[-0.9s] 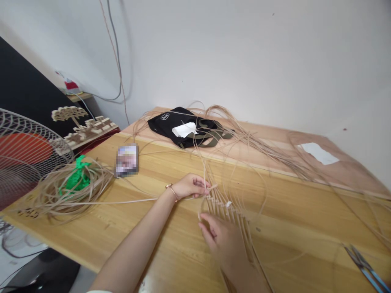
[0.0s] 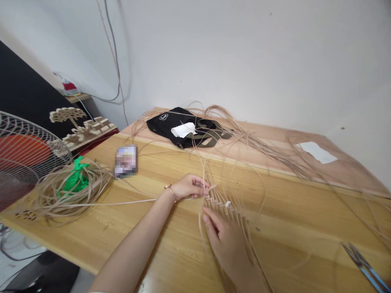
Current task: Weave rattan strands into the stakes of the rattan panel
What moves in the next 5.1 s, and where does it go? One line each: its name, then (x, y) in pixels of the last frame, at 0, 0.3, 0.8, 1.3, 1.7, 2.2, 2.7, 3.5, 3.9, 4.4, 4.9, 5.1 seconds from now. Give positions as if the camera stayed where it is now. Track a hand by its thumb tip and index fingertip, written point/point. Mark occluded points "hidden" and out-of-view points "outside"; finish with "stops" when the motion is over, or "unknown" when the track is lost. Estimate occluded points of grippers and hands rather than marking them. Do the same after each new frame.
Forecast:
right hand: (208, 218)/(201, 210) (212, 216)/(209, 205) (219, 213)/(216, 205) (219, 214)/(214, 204) (219, 213)/(214, 203) (266, 203)/(262, 198) (260, 220)/(251, 216) (256, 225)/(251, 221) (256, 224)/(251, 222) (256, 224)/(251, 221) (258, 225)/(251, 213) (257, 225)/(251, 215)

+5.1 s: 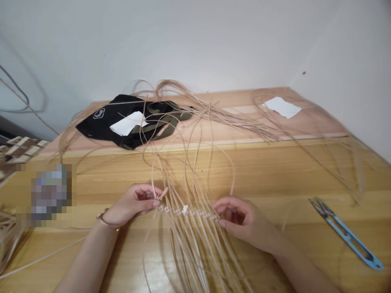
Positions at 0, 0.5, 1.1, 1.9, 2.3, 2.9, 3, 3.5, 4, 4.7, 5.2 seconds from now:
left hand: (160, 203)/(162, 197) (161, 203)/(163, 197) (157, 207)/(164, 198) stops
right hand: (221, 222)/(214, 211) (221, 224)/(215, 216) (220, 209)/(221, 213) (183, 237)/(182, 231) (162, 265)/(158, 245) (169, 264)/(164, 248) (169, 266)/(164, 247) (170, 264)/(166, 252) (156, 266)/(147, 255) (163, 246)/(167, 231) (155, 268)/(147, 242)

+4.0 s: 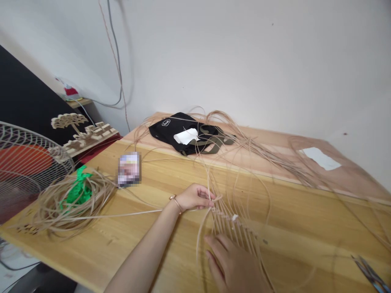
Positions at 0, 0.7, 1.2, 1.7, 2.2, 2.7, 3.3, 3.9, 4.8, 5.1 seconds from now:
left hand: (216, 206)/(215, 201) (215, 206)/(215, 201) (215, 206)/(216, 201) (212, 201)/(217, 200) (213, 202)/(216, 201) (213, 194)/(216, 200) stops
right hand: (214, 252)/(204, 241) (216, 239)/(218, 229) (202, 257)/(201, 232) (201, 256)/(202, 232) (201, 255)/(202, 232) (202, 254)/(202, 231) (202, 255)/(202, 231) (203, 255)/(202, 230) (205, 250)/(201, 230) (204, 250)/(201, 229)

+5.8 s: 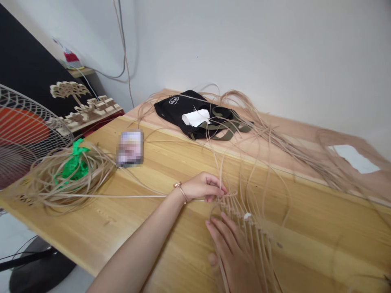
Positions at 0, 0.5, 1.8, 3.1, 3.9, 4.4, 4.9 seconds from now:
woven rattan panel with long strands: (247, 220) (247, 219) (247, 220) (245, 219) (243, 215) (239, 211) (236, 208)
right hand: (210, 251)/(207, 224) (209, 250)/(207, 224) (210, 250)/(207, 224) (240, 232)/(239, 227) (241, 239)/(232, 210) (236, 220)/(228, 216) (241, 215)/(231, 212)

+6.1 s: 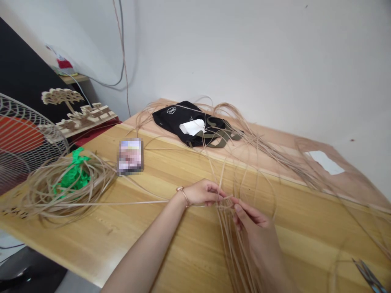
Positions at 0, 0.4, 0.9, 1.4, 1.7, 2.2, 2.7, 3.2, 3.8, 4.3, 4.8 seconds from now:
woven rattan panel with long strands: (231, 212) (229, 211) (229, 212) (240, 220) (242, 221) (239, 220) (233, 221) stops
left hand: (226, 199)/(227, 199) (225, 200)/(227, 199) (225, 199)/(226, 199) (225, 200)/(226, 200) (226, 200)/(225, 200) (224, 200)/(222, 200) stops
right hand: (235, 206)/(232, 198) (243, 205)/(232, 202) (226, 218)/(222, 202) (212, 238)/(206, 218) (208, 231)/(200, 214) (209, 229)/(200, 215) (207, 230)/(198, 218) (210, 231)/(201, 228) (208, 232)/(199, 221) (209, 232)/(199, 220) (208, 233)/(198, 223)

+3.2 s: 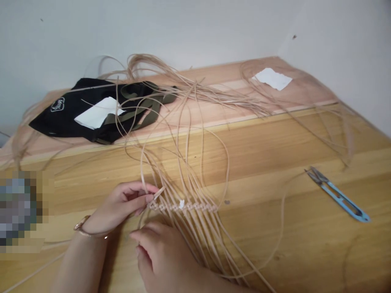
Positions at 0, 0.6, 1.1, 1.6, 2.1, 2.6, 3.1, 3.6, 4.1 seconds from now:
woven rattan panel with long strands: (183, 207) (183, 207) (183, 207) (183, 207) (183, 207) (183, 207) (183, 210) (182, 217) (183, 218)
right hand: (141, 250)/(130, 254) (140, 253)/(127, 246) (140, 253)/(127, 243) (141, 253)/(128, 247) (140, 255)/(127, 246) (122, 269)/(121, 245) (228, 202)/(214, 205) (223, 231)/(215, 225) (221, 241)/(218, 227)

